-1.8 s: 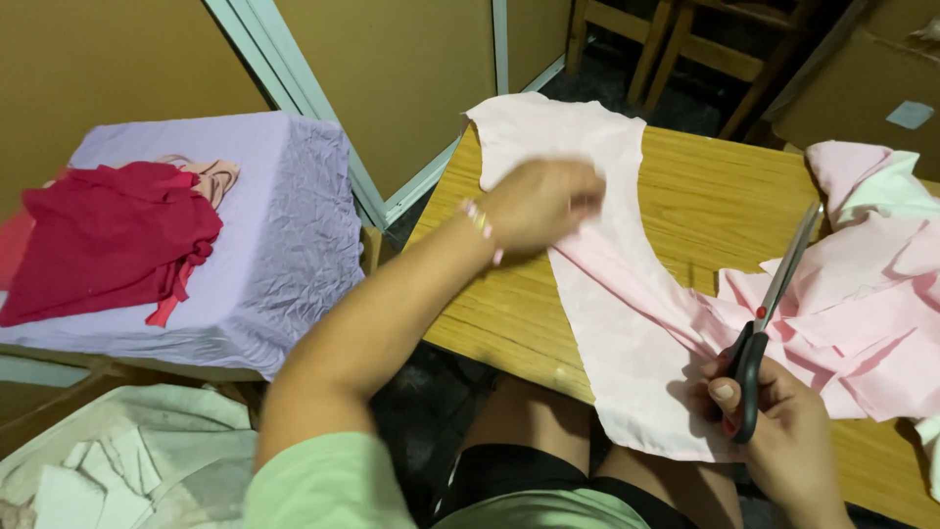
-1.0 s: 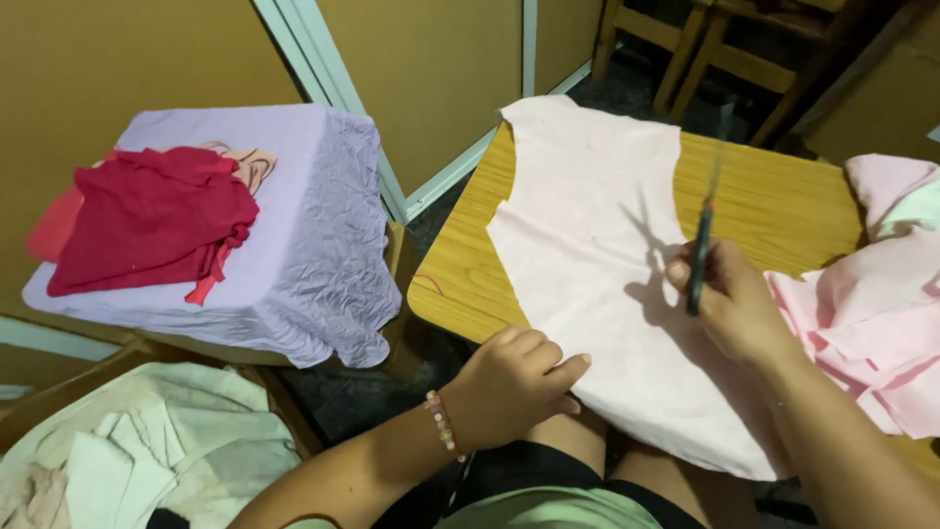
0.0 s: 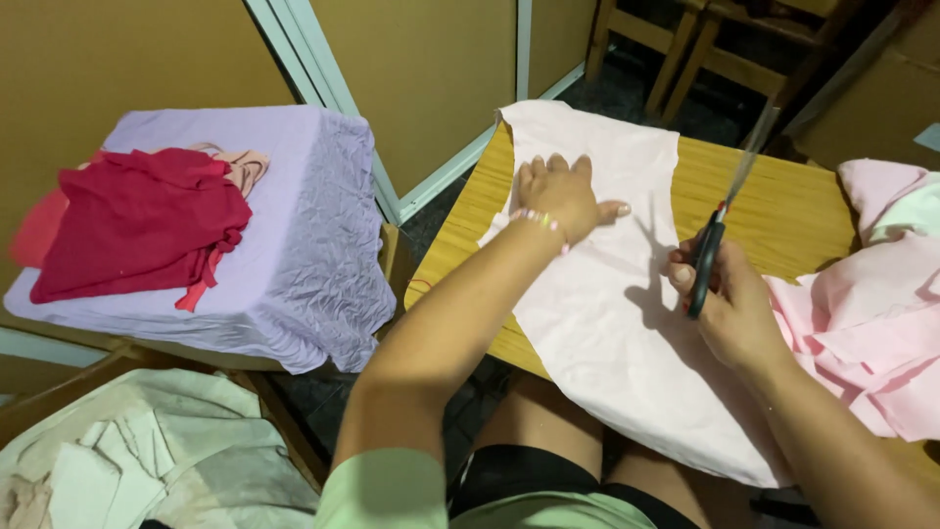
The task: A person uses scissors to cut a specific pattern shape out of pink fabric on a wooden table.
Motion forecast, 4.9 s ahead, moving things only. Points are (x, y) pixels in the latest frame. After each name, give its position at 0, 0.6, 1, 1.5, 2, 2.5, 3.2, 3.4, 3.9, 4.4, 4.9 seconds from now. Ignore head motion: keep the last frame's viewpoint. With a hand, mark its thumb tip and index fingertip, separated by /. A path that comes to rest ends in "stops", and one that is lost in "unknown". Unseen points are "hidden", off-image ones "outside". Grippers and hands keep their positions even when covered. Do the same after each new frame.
black and red handled scissors: (718, 217) (769, 255) (769, 295) (747, 340) (732, 311) (734, 346) (737, 374) (696, 443) (652, 496) (660, 502) (611, 454)
pale pink fabric panel: (617, 282) (626, 283) (625, 281) (618, 279) (615, 270) (617, 257) (617, 253) (615, 250) (612, 255) stops
left hand: (627, 205)/(583, 165) (664, 219)/(641, 143) (614, 327)/(620, 240) (572, 322)/(565, 231) (567, 287)/(572, 212) (565, 346)/(581, 256) (564, 404)/(593, 304) (544, 378)/(558, 368) (565, 378)/(566, 369) (557, 368)/(557, 362) (557, 371)/(562, 368)
right hand: (673, 265)/(681, 255) (712, 311)/(710, 274) (727, 364)/(707, 330) (711, 409)/(689, 370) (696, 377)/(679, 342) (702, 420)/(691, 416) (715, 461)/(708, 461) outside/(667, 507) outside outside (632, 523)/outside

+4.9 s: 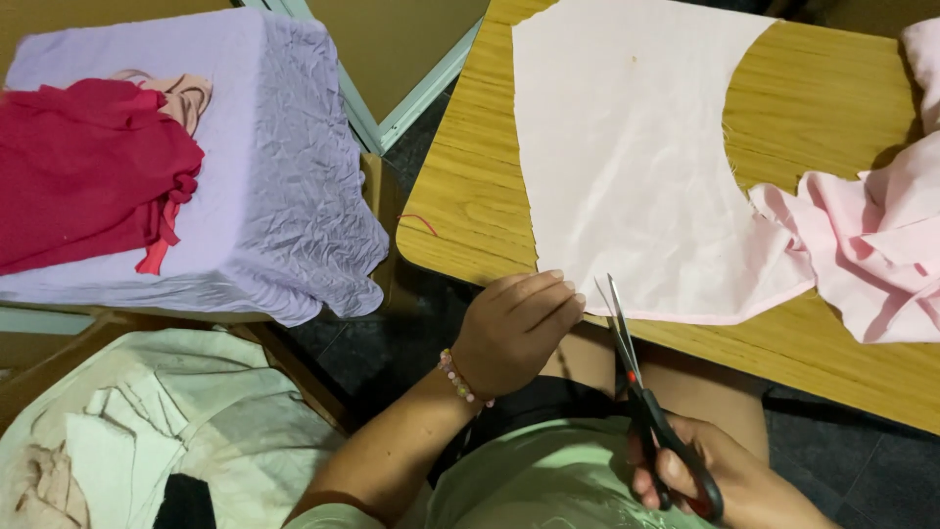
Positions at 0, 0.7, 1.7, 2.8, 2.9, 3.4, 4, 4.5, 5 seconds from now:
black and red handled scissors: (634, 384) (628, 362) (629, 351) (622, 328) (623, 328) (617, 312) (617, 298) (614, 289) (611, 281)
right hand: (662, 454)/(635, 465) (641, 429)/(635, 442) (646, 415)/(636, 442) (639, 379)/(637, 416) (636, 378)/(640, 415) (638, 357)/(634, 400) (635, 338)/(632, 383) (626, 326)/(626, 371) (619, 317)/(625, 361)

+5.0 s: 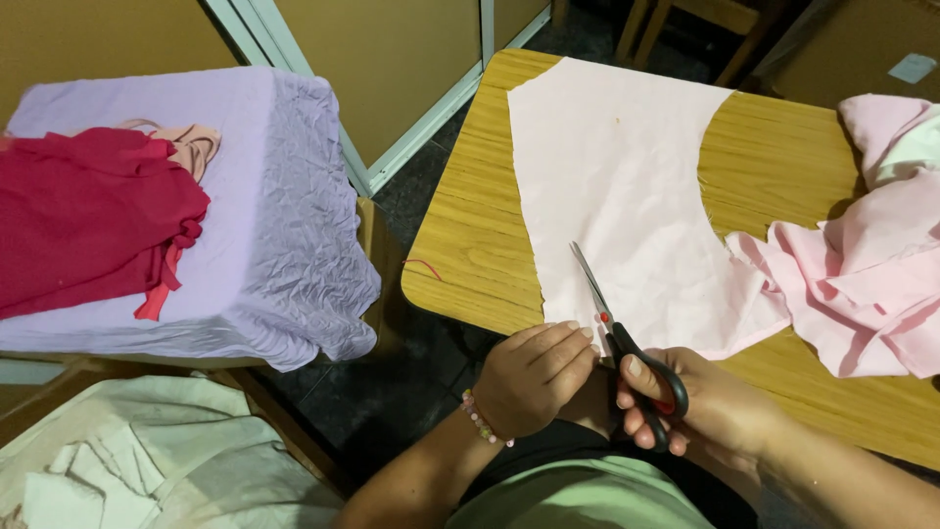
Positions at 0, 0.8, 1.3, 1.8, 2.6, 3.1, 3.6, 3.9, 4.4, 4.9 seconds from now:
black and red handled scissors: (609, 323) (603, 299) (600, 288) (598, 279) (590, 262) (588, 260) (588, 253) (587, 246) (585, 242) (582, 231)
left hand: (585, 364)/(593, 351) (585, 358)/(593, 353) (586, 357)/(593, 353) (584, 363)/(595, 355) (584, 360)/(595, 352) (597, 363)/(600, 353) (597, 361)/(605, 352) (596, 358)/(608, 349) (602, 359)/(612, 346) (604, 366)/(610, 350)
right hand: (619, 358)/(627, 400) (614, 326)/(613, 376) (609, 307)/(607, 363) (602, 299)/(608, 353) (594, 279)/(600, 336) (593, 279)/(603, 333) (589, 271)/(601, 321) (594, 256)/(593, 317) (589, 253)/(594, 309) (583, 244)/(594, 295)

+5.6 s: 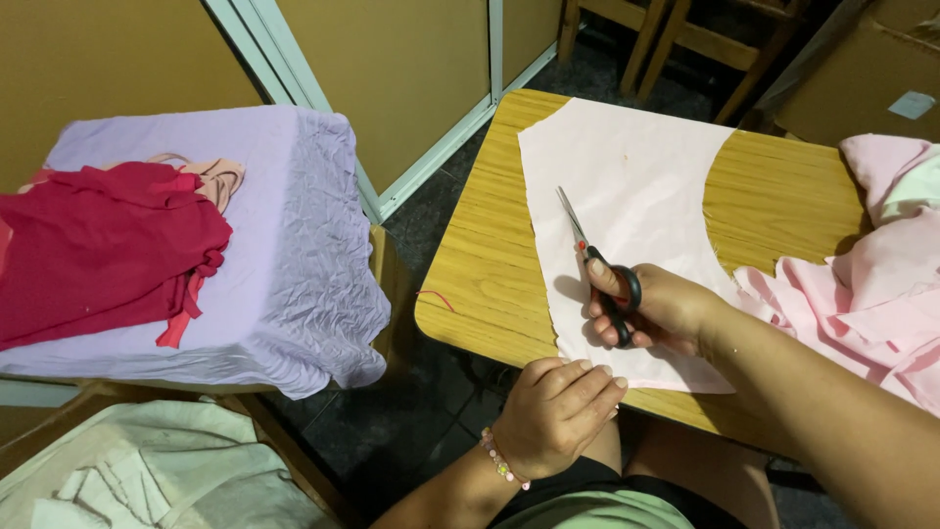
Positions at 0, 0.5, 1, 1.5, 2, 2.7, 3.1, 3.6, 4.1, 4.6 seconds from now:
black and red handled scissors: (586, 251) (586, 242) (583, 229) (582, 218) (575, 208) (573, 195) (571, 186) (567, 180) (565, 176) (561, 167)
pale pink fabric panel: (630, 240) (631, 236) (631, 231) (631, 223) (631, 210) (628, 198) (629, 279) (628, 276) (627, 269) (624, 258)
left hand: (618, 399)/(623, 385) (615, 397)/(622, 385) (613, 397)/(624, 385) (608, 400)/(624, 386) (607, 399)/(623, 387) (602, 398)/(624, 386) (602, 400)/(623, 388) stops
right hand: (588, 258)/(597, 310) (582, 251)/(599, 297) (577, 238)/(593, 285) (576, 220)/(591, 271) (571, 206)/(585, 262) (567, 195)/(583, 247) (565, 180)/(581, 241) (562, 174)/(575, 234) (555, 173)/(578, 221) (549, 166)/(575, 208)

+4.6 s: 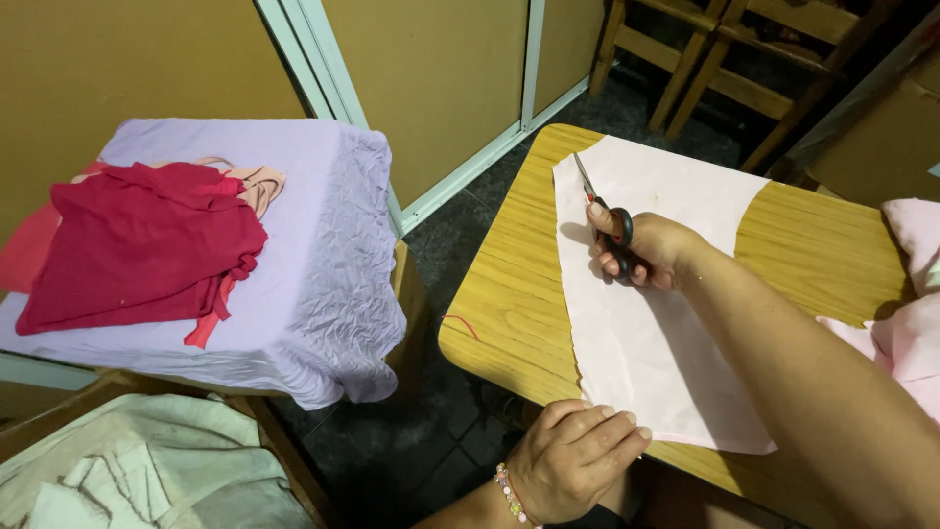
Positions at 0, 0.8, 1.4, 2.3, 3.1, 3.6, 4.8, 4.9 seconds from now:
black and red handled scissors: (596, 203) (593, 191) (595, 187) (597, 181) (657, 198) (709, 212) (809, 222) (821, 293)
pale pink fabric panel: (658, 301) (657, 291) (660, 289) (679, 329) (679, 329) (679, 329) (690, 312) (674, 298)
pale pink fabric strip: hidden (589, 300) (591, 300) (588, 304) outside outside hidden hidden
left hand: (623, 449)/(648, 435) (624, 453)/(647, 437) (628, 454)/(648, 439) (627, 455)/(649, 440) (938, 215)/outside outside (662, 387)/(649, 298) (651, 372)/(639, 286)
right hand: (585, 201)/(606, 244) (584, 180)/(598, 239) (585, 177)/(599, 230) (585, 188)/(596, 230) (723, 242)/(716, 274) outside/(906, 252) (794, 280)/(746, 300) (814, 359)/(782, 412)

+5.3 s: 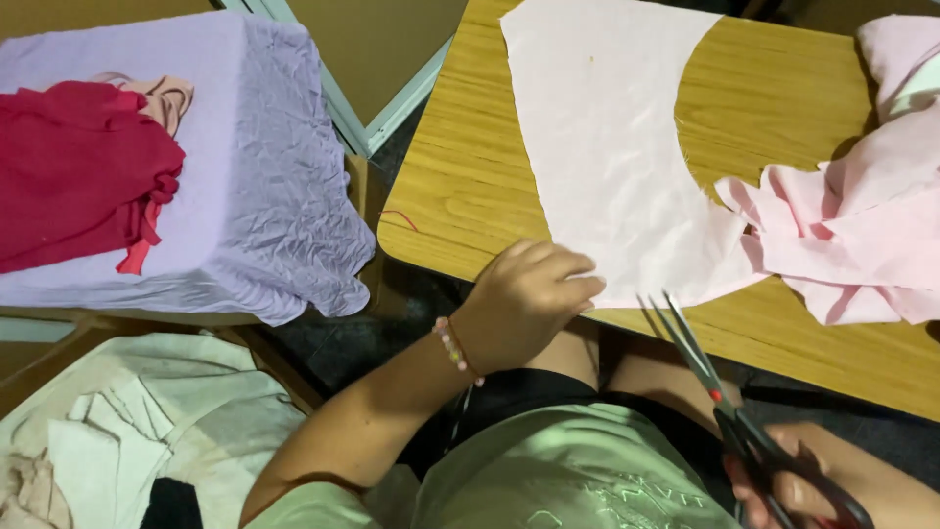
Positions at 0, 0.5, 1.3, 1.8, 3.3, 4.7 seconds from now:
black and red handled scissors: (718, 400) (685, 400) (646, 358) (645, 356) (640, 340) (639, 332)
left hand: (589, 296)/(595, 288) (595, 303)/(597, 303) (600, 312)/(604, 307) (602, 323)/(608, 318) (610, 336)/(612, 311) (611, 349)/(611, 311)
right hand: (767, 483)/(747, 495) (743, 476)/(715, 492) (664, 423)/(663, 436) (654, 425)/(672, 443) (643, 403)/(673, 424) (642, 388)/(659, 422)

